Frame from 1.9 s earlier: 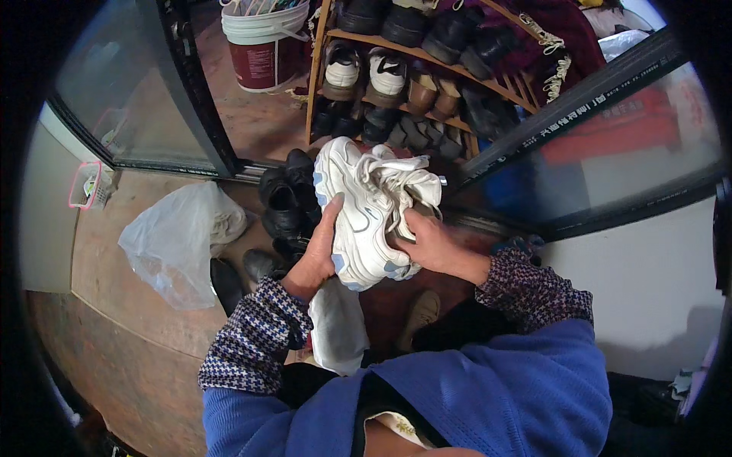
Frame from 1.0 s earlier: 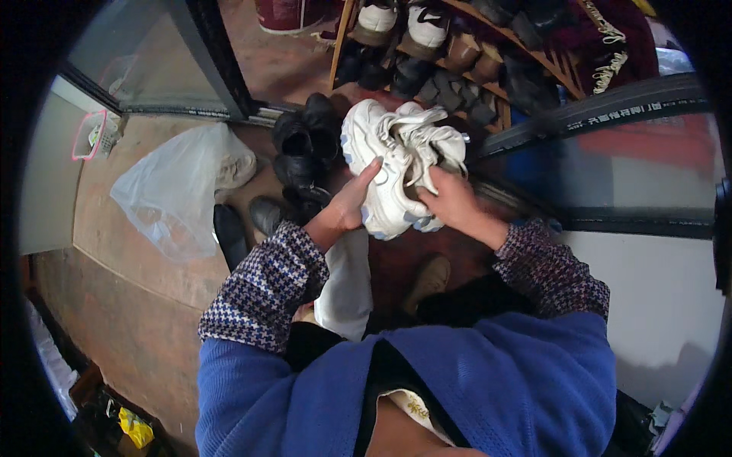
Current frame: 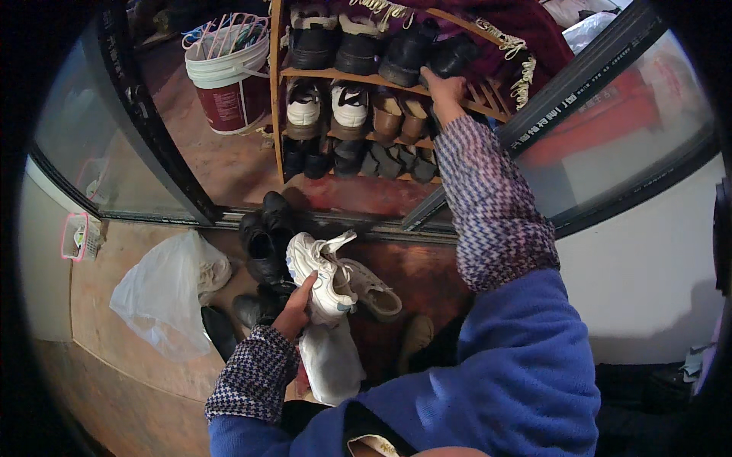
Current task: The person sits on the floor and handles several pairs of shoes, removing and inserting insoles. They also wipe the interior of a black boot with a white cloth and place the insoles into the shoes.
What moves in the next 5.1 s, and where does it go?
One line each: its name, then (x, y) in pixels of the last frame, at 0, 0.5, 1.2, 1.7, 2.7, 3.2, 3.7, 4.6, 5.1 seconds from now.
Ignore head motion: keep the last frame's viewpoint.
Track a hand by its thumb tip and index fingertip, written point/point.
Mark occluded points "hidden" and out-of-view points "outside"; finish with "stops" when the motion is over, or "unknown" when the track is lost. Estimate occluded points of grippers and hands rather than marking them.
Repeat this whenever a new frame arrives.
black ankle shoe: (451, 57) (457, 56) (467, 75) (482, 45) stops
wooden shoe rack: (383, 103) (383, 103) (383, 103) (383, 103) (381, 108) (376, 102) (372, 100) (354, 95) (343, 105)
left hand: (315, 273)/(329, 278) (311, 275)/(325, 279) (317, 278)/(327, 282) (316, 300)/(310, 304) (274, 67)/(262, 60) (261, 48)/(262, 50) (246, 47)/(245, 49) (235, 56)/(231, 60) (231, 57)/(227, 62)
right hand: (423, 68)/(458, 80) (448, 72)/(484, 75) (486, 102)/(502, 108) (427, 142)/(438, 136) (399, 172)/(407, 169) (399, 152)/(407, 144) (392, 137)/(411, 122) (379, 142)/(379, 133) (366, 155)/(372, 135)

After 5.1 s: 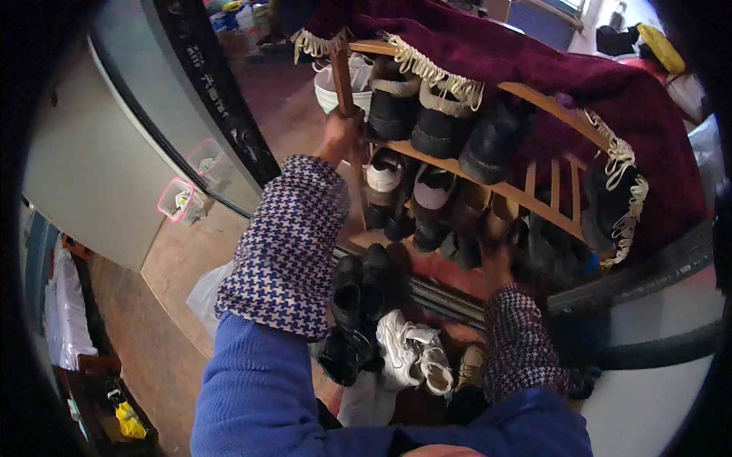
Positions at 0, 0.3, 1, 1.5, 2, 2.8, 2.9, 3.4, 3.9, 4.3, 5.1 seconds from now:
black ankle shoe: (604, 206) (604, 206) (609, 202) (607, 188) (607, 205) (591, 234) (591, 234) (591, 234) (591, 234) (591, 234) hidden
black zippered leather boot: (337, 359) (337, 359) (337, 359) (337, 359) (337, 359) (337, 359) (337, 359) (334, 341) (334, 346) (333, 348) (319, 360)
wooden shoe rack: (471, 189) (482, 185) (473, 208) stops
left hand: (364, 109)/(360, 112) (361, 112)/(358, 111) (392, 311)/(397, 306) (396, 334)/(402, 329) (400, 336)/(407, 332) (361, 320)/(364, 307) (360, 320)/(363, 306) (341, 341)/(341, 335) (340, 341)/(342, 337) (345, 356)/(339, 342) (314, 363)/(305, 347)
right hand: (482, 241)/(494, 221) (497, 235)/(495, 229) (595, 212)/(596, 190) (594, 181)/(595, 172) (585, 200)/(587, 192) (384, 316)/(383, 308) (386, 312)/(387, 307) (377, 371)/(361, 364) (352, 389)/(356, 387) (353, 385)/(347, 379) (406, 353)/(392, 347)

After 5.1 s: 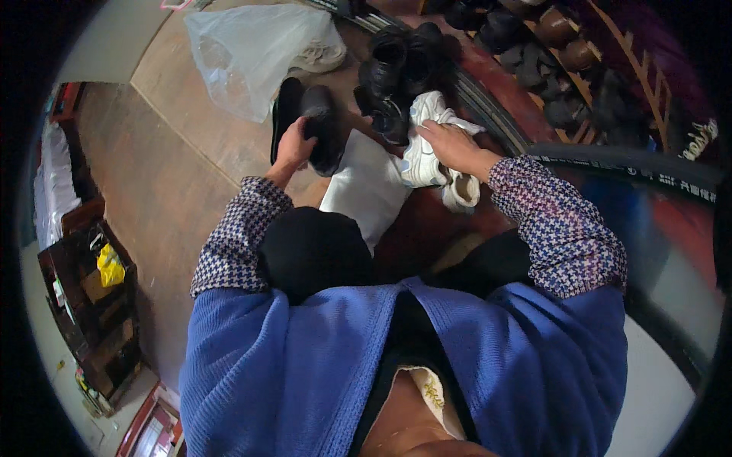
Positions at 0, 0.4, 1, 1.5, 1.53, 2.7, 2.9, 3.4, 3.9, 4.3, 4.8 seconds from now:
black ankle shoe: outside outside outside outside outside hidden hidden (683, 104) (675, 90) (684, 107) (684, 107)
black zippered leather boot: (323, 128) (318, 132) (322, 101) (540, 27) (549, 34) (458, 61) (471, 66) (470, 68) (441, 47) (465, 45) (528, 30)
left hand: (312, 139)/(306, 119) (321, 159)/(307, 135) (298, 121)/(302, 107) (526, 208)/(557, 146) (525, 222)/(556, 164) (441, 61)/(457, 76) (426, 58)/(443, 71) (431, 62)/(448, 75) (431, 51)/(452, 66) (426, 46)/(461, 71) (431, 39)/(470, 55)
right hand: (434, 143)/(419, 131) (394, 130)/(389, 125) (334, 159)/(328, 97) (548, 85)/(539, 67) (555, 87)/(544, 68) outside/(629, 11) outside (672, 103)/(679, 120) (650, 82)/(663, 92) (563, 97)/(535, 58) (535, 120)/(531, 88)

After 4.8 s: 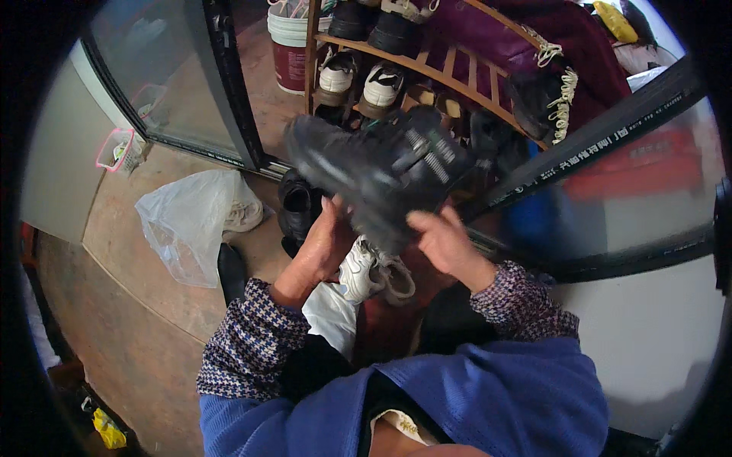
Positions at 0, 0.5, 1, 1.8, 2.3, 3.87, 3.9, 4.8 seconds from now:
black zippered leather boot: (381, 171) (481, 51) (444, 41) stops
black leather boot: (317, 254) (317, 254) (317, 254) (291, 242) (332, 244) (457, 143) (476, 134) (444, 152)
left hand: (325, 194)/(356, 186) (308, 192)/(330, 179) (285, 270)/(286, 268) (320, 245)/(322, 247) (321, 258)/(321, 246) (382, 243)/(396, 224) (374, 239)/(388, 221) (383, 242)/(417, 215)
right hand: (416, 218)/(405, 194) (457, 57)/(473, 63) (433, 61)/(451, 60) (321, 271)/(320, 230) (366, 263)/(346, 220) (463, 193)/(489, 162) (473, 186)/(500, 161) (461, 196)/(485, 165)

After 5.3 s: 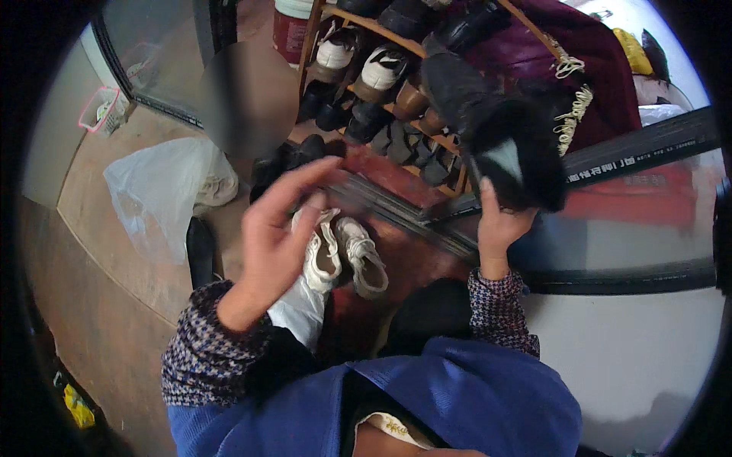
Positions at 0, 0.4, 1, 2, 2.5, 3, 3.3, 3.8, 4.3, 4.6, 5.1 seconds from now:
black leather boot: (494, 128) (539, 119) (530, 82) (479, 117) (479, 117) (356, 181) (362, 197) (356, 296) (387, 163) (526, 139) (505, 57)
left hand: (319, 203)/(334, 168) (290, 186)/(296, 158) (337, 218)/(348, 201) (371, 243)/(366, 212) (332, 183)/(333, 175) (258, 235)/(261, 229) (258, 235)/(254, 219) (322, 295)/(342, 284) (337, 175)/(337, 166) (455, 145)/(432, 110) (306, 233)/(293, 207)
right hand: (485, 183)/(525, 169) (528, 148)/(548, 146) (508, 73)/(529, 101) (525, 146)/(540, 132) (425, 130)/(435, 116) (349, 199)/(360, 195) (377, 213)/(370, 209) (365, 244)/(339, 244) (365, 247)/(364, 193) (483, 172)/(481, 151) (486, 55)/(509, 72)

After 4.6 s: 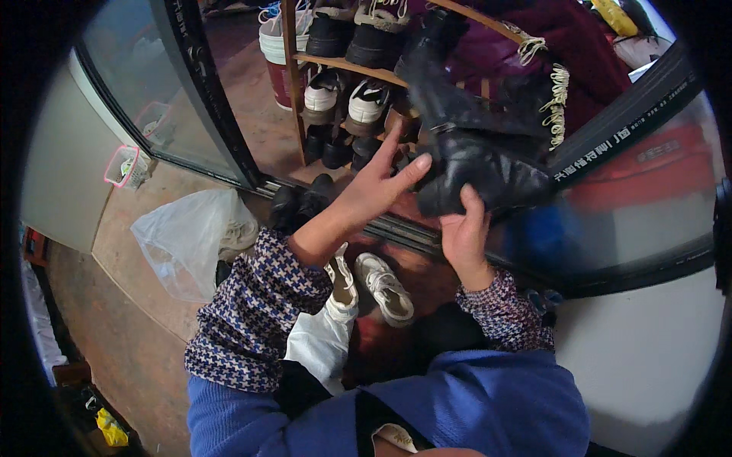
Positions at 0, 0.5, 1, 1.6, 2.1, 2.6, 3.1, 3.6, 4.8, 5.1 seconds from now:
black leather boot: (475, 143) (472, 59) (469, 68) stops
pair of black lace-up shoes: (301, 203) (301, 203) (301, 203) (301, 203) (299, 208) (291, 210) (282, 212) (276, 222) (289, 231) (293, 230)
left hand: (418, 167)/(401, 135) (310, 269)/(301, 246) (288, 283)/(283, 274) (285, 262)/(288, 252) (293, 245)/(295, 239) (304, 230)/(306, 223) (292, 247)/(291, 230) (295, 244)/(289, 235) (286, 257)/(278, 241) (290, 262)/(281, 245)
right hand: (463, 186)/(463, 165) (459, 63)/(490, 74) (413, 150)/(422, 134) (300, 244)/(290, 225) (304, 247)/(296, 237) (312, 263)/(313, 256) (312, 284)/(308, 281) (320, 282)/(305, 276) (391, 120)/(389, 97) (346, 104)/(342, 87)

